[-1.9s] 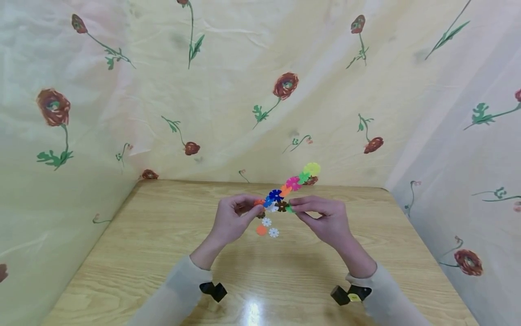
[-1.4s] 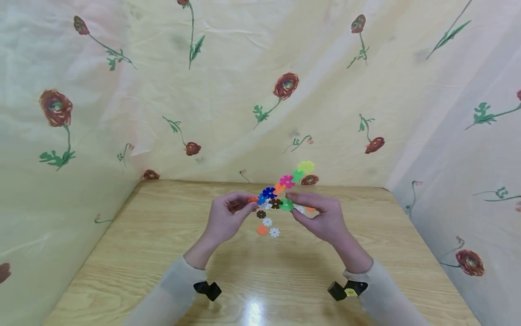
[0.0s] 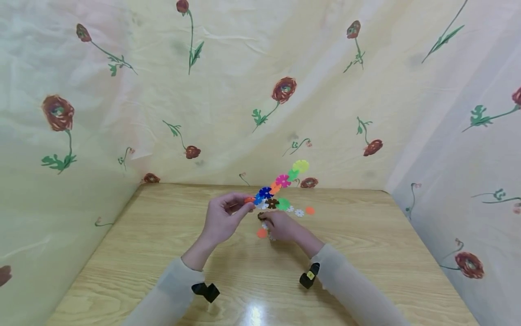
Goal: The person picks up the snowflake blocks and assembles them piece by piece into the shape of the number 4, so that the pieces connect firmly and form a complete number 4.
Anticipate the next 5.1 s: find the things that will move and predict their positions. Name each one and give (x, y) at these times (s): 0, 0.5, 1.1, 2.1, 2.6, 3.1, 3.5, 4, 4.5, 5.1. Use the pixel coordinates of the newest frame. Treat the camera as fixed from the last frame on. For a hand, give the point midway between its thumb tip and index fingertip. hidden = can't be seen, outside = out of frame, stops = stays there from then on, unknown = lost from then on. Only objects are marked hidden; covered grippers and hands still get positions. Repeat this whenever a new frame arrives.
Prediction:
multicolored snowflake block assembly: (268, 193) (268, 193) (268, 193) (267, 192) (269, 192) (268, 191) (269, 193) (268, 190) (262, 195) (255, 194)
brown snowflake block: (261, 216) (281, 221) (291, 222) (293, 201) (294, 203) (293, 204) (293, 203) (292, 200) (288, 205) (280, 201)
left hand: (262, 204) (263, 204) (262, 203) (261, 202) (263, 203) (264, 203) (264, 204) (267, 201) (276, 204) (269, 202)
right hand: (271, 219) (290, 226) (296, 228) (308, 201) (307, 204) (307, 206) (307, 206) (306, 201) (299, 205) (295, 211)

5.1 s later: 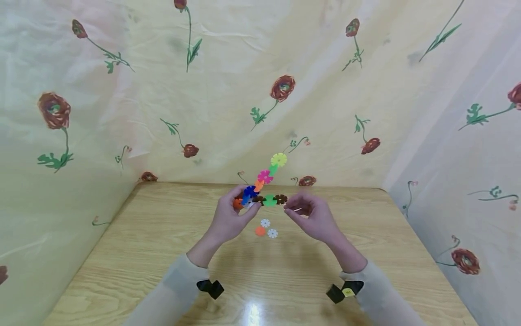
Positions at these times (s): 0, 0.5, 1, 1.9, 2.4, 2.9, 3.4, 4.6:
white snowflake block: (273, 234) (273, 234) (271, 234) (280, 238) (287, 204) stops
right hand: (294, 209) (282, 228) (279, 236) (290, 238) (300, 206) (301, 207) (301, 207) (301, 211)

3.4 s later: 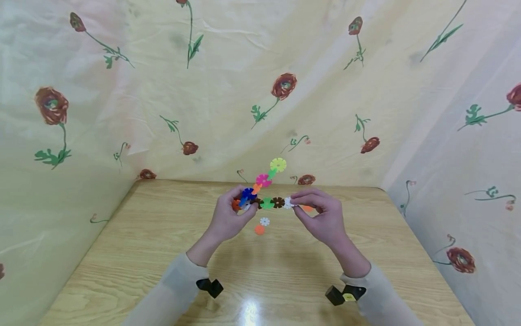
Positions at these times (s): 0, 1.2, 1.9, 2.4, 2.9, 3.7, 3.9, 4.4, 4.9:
left hand: (266, 203) (269, 207) (269, 208) (268, 208) (277, 210) (278, 211) (277, 209) (271, 209) (269, 207)
right hand: (302, 205) (302, 210) (301, 212) (300, 214) (301, 210) (300, 213) (300, 211) (296, 204) (283, 214)

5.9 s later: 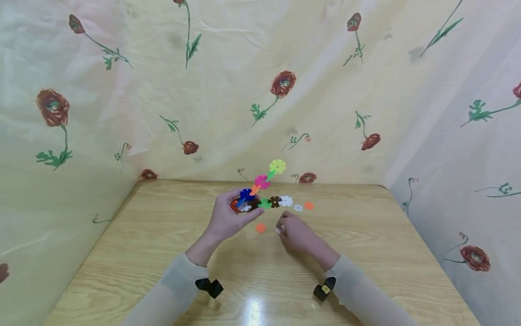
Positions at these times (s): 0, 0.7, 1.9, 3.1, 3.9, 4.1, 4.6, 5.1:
multicolored snowflake block assembly: (250, 195) (253, 200) (253, 197) (263, 202) stops
brown snowflake block: (275, 201) (278, 206) (277, 203) (287, 211) stops
white snowflake block: (287, 201) (289, 205) (289, 202) (299, 209) stops
white snowflake block: (279, 228) (293, 235) (304, 201) (313, 208) stops
left hand: (269, 205) (272, 209) (273, 207) (284, 216) stops
right hand: (287, 232) (297, 236) (310, 200) (319, 209) stops

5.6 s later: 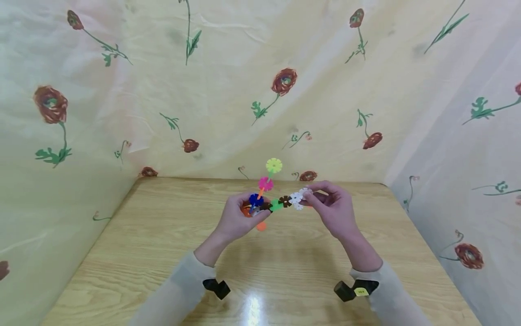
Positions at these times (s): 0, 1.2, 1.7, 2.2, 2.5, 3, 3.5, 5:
multicolored snowflake block assembly: (260, 200) (251, 207) (251, 207) (249, 206) (246, 206) (247, 205) (247, 205) (252, 209)
brown snowflake block: (285, 201) (267, 198) (266, 196) (265, 194) (261, 194) (262, 193) (264, 193) (268, 198)
white snowflake block: (296, 197) (271, 189) (270, 187) (268, 185) (264, 185) (266, 185) (267, 185) (272, 189)
white snowflake block: (305, 193) (275, 180) (273, 177) (270, 175) (267, 175) (269, 175) (270, 175) (275, 179)
orange snowflake block: (261, 226) (261, 226) (264, 229) (274, 233) (274, 232) (284, 199) (281, 197) (276, 201)
left hand: (279, 209) (272, 201) (270, 197) (269, 196) (266, 196) (267, 196) (268, 196) (275, 201)
right hand: (312, 193) (284, 205) (270, 230) (279, 235) (279, 232) (287, 199) (288, 197) (288, 206)

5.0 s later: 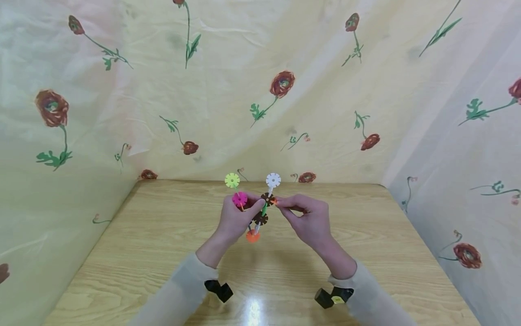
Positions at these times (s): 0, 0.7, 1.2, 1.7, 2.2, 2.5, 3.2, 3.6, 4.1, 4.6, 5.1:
right hand: (287, 207) (286, 203) (291, 200) (303, 196) (310, 193) (313, 193) (317, 200) (311, 204) (303, 209) (303, 213) (303, 216)

